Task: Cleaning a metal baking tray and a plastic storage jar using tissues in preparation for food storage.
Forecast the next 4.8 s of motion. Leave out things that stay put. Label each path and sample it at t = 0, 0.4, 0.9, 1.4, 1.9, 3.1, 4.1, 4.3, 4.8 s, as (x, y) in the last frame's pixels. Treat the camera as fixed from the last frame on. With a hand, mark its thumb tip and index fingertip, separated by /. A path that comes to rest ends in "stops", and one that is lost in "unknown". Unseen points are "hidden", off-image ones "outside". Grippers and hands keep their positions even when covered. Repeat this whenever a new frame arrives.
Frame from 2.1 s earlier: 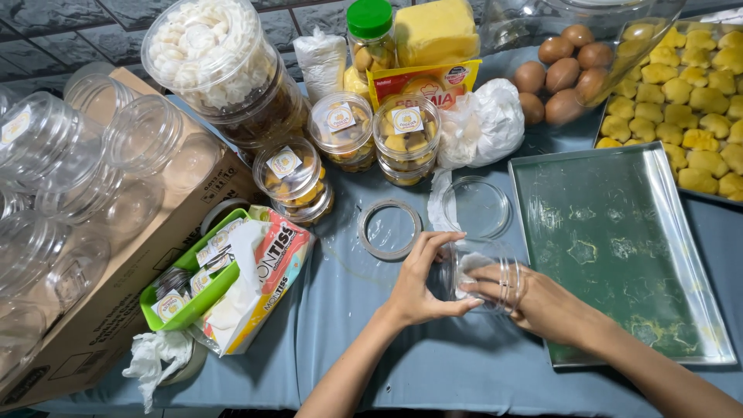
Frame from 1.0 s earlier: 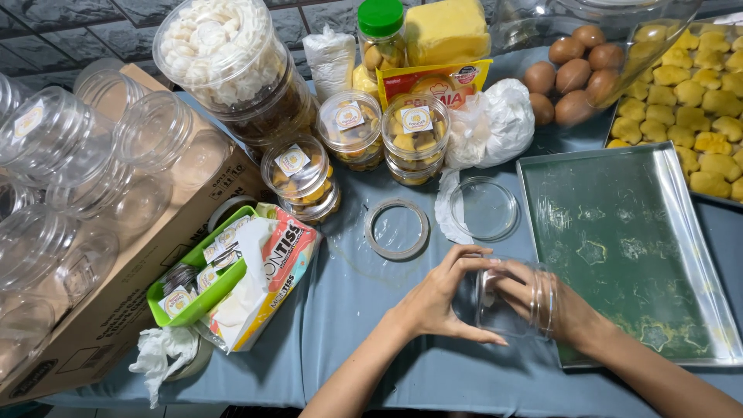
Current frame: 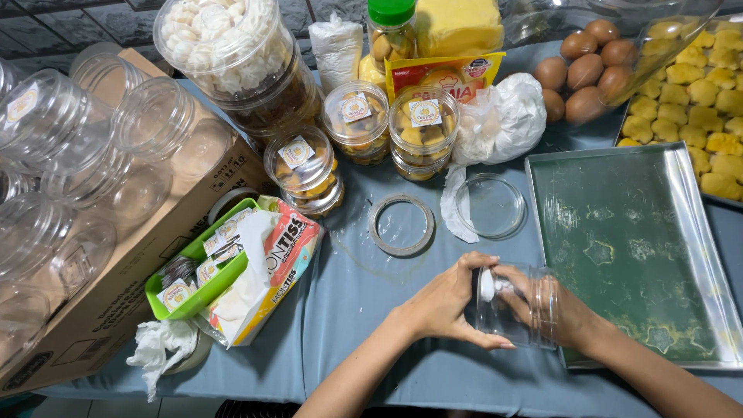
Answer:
clear empty plastic jar: (517, 305) (520, 306) (504, 290) (498, 287) (508, 297) stops
small crumpled white tissue: (491, 284) (498, 308) (480, 278) (473, 273) (486, 319) (485, 322) (484, 319) (485, 315) (481, 301)
left hand: (500, 350)/(490, 263) (505, 356)/(497, 268) (499, 331)/(480, 252) (492, 331)/(471, 252) (495, 342)/(485, 258) stops
right hand: (502, 296)/(491, 271) (500, 299)/(499, 278) (503, 282)/(481, 261) (507, 299)/(475, 281) (504, 320)/(478, 319) (502, 331)/(478, 327) (511, 322)/(484, 328) (511, 322)/(486, 326) (499, 317)/(477, 293)

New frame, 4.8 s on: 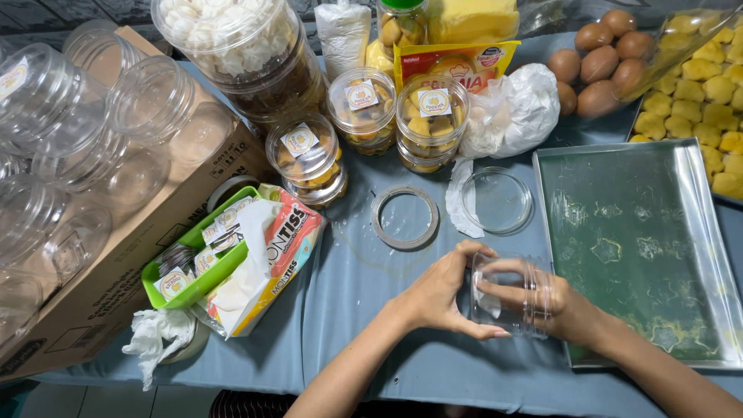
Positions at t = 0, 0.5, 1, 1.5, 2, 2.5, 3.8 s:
clear empty plastic jar: (511, 296) (520, 300) (506, 285) (514, 289) (514, 291) (504, 280) (523, 303)
small crumpled white tissue: (486, 297) (492, 302) (482, 257) (491, 305) (492, 305) (491, 258) (507, 331)
left hand: (497, 337)/(489, 255) (503, 339)/(505, 258) (492, 313)/(485, 244) (501, 325)/(492, 245) (501, 328)/(497, 246) (494, 307)/(485, 235) (499, 335)/(503, 260)
right hand: (505, 314)/(483, 289) (495, 303)/(495, 302) (511, 309)/(485, 281) (505, 299)/(480, 280) (497, 307)/(481, 302) (507, 301)/(483, 291) (494, 313)/(484, 315)

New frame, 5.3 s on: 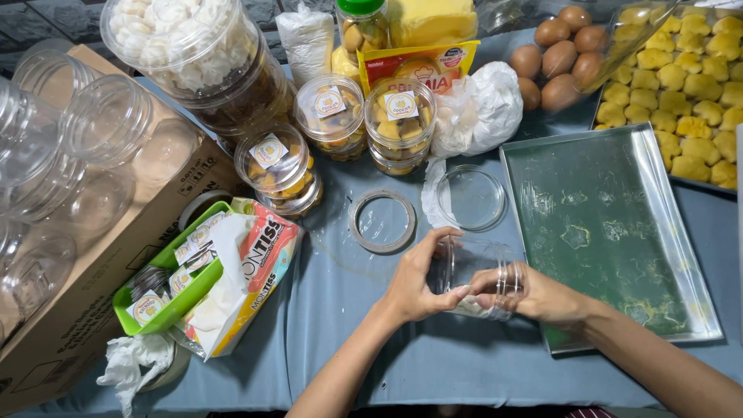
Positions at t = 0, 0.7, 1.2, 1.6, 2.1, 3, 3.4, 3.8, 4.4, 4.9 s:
clear empty plastic jar: (478, 276) (484, 281) (494, 290) (492, 290) (494, 292) (499, 297) (501, 308) (505, 304) (508, 316) (506, 315)
small crumpled white tissue: (472, 305) (469, 302) (482, 295) (474, 293) (469, 310) (493, 303) (473, 316) (493, 296) (479, 340) (489, 319)
left hand: (472, 294)/(460, 233) (476, 307)/(466, 237) (478, 343)/(475, 249) (485, 335)/(474, 248) (488, 336)/(477, 254) (483, 353)/(473, 250) (486, 358)/(480, 260) (488, 353)/(481, 261) (479, 362)/(484, 268) (491, 363)/(484, 268)
right hand: (475, 300)/(466, 304) (482, 303)/(472, 299) (505, 290)/(477, 274) (494, 307)/(474, 277) (468, 315)/(466, 305) (503, 305)/(489, 299) (482, 325)/(474, 303) (503, 309)/(479, 291) (482, 341)/(475, 329) (502, 336)/(484, 301)

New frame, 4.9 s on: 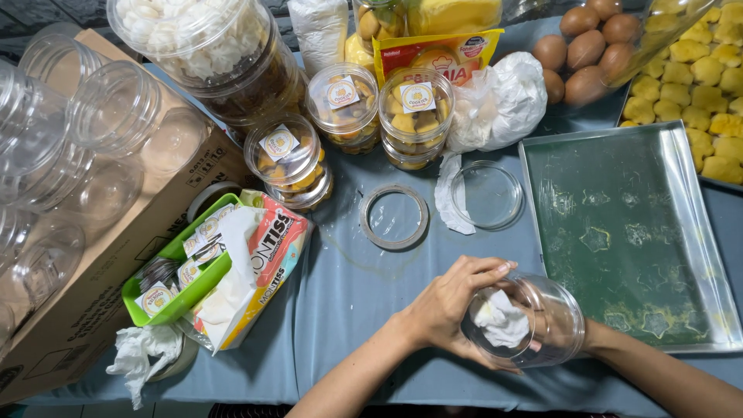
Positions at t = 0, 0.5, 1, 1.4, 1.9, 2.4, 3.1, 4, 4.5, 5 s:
clear empty plastic jar: (525, 320) (523, 302) (517, 303) (509, 295) (500, 286) (493, 276) (493, 282) (478, 252) (497, 285) (503, 296)
small crumpled white tissue: (502, 319) (516, 316) (479, 307) (499, 297) (466, 286) (488, 287) (485, 298) (496, 258) (504, 245) (502, 244)
left hand: (507, 369)/(503, 271) (501, 356)/(491, 255) (505, 353)/(497, 250) (499, 335)/(500, 248) (493, 323)/(485, 240) (484, 308)/(469, 228) (481, 318)/(470, 236) (484, 290)/(456, 221) (499, 320)/(487, 245) (496, 340)/(495, 265)
right hand: (515, 338)/(497, 301) (510, 347)/(493, 296) (491, 309)/(489, 297) (527, 306)/(499, 280) (484, 310)/(479, 299) (515, 294)/(500, 292) (512, 312)/(496, 313) (524, 301)/(504, 283) (535, 283)/(519, 270) (541, 278)/(524, 259)

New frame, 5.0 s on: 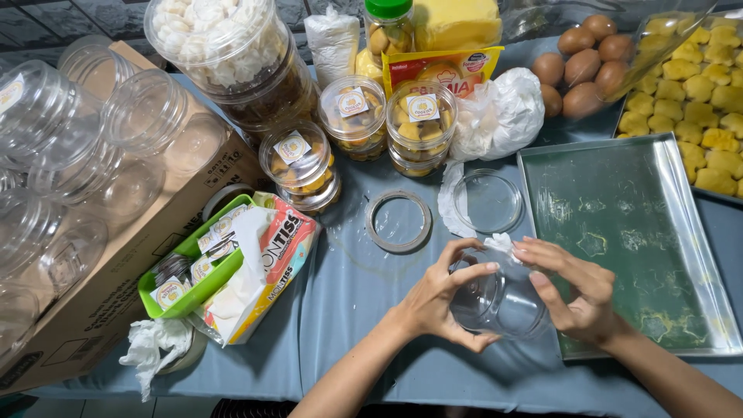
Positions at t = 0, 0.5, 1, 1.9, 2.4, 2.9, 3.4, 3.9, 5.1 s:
clear empty plastic jar: (500, 294) (492, 295) (481, 287) (517, 286) (520, 296) (531, 305) (522, 294) (473, 233) (499, 246)
small crumpled white tissue: (500, 245) (498, 245) (490, 237) (502, 250) (510, 247) (512, 253) (505, 268) (538, 236) (532, 248)
left hand: (494, 337)/(493, 263) (475, 327)/(479, 250) (454, 317)/(459, 242) (499, 326)/(485, 267) (491, 336)/(494, 245) (503, 326)/(506, 290) (483, 310)/(495, 329) (471, 261)/(478, 266) (500, 290)/(511, 294)
right hand: (538, 277)/(521, 259) (552, 287)/(516, 263) (516, 285)/(512, 247) (518, 265)/(516, 246) (529, 283)/(525, 261) (522, 284)/(524, 267) (515, 264)/(509, 257) (552, 232)/(542, 217) (545, 247)/(544, 217)

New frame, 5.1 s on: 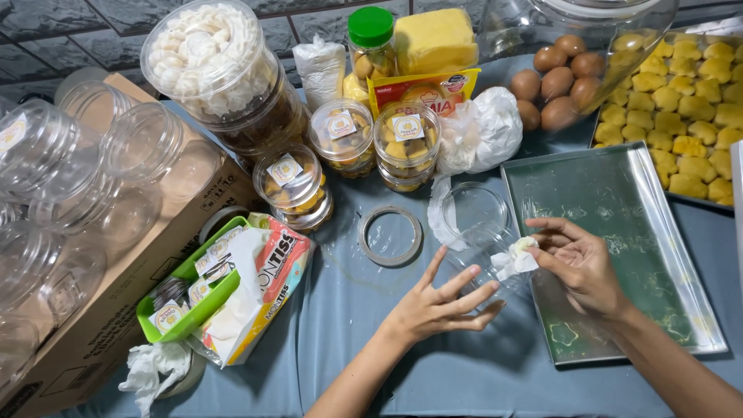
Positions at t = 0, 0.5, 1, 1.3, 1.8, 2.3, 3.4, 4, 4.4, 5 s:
clear empty plastic jar: (485, 257) (450, 262) (456, 277) (488, 304) (496, 299) (506, 301) (499, 307) (491, 297) (493, 304) (495, 307)
small crumpled white tissue: (517, 257) (486, 277) (511, 267) (466, 275) (482, 324) (483, 296) (473, 292) (523, 296) (467, 212) (433, 212)
left hand: (489, 299)/(499, 302) (432, 283)/(420, 231) (408, 254)/(451, 235) (463, 298)/(474, 257) (475, 337)/(475, 268) (479, 349)/(478, 278) (482, 343)/(481, 269) (480, 347)/(469, 276) (471, 348)/(467, 262) (474, 353)/(477, 267)
right hand: (529, 256)/(527, 226) (507, 299)/(509, 296) (530, 288)/(532, 285) (498, 306)/(474, 289) (487, 326)/(478, 321) (489, 297)/(484, 279) (493, 300)/(485, 293) (549, 296)/(525, 295) (488, 232)/(472, 216) (443, 217)/(433, 217)

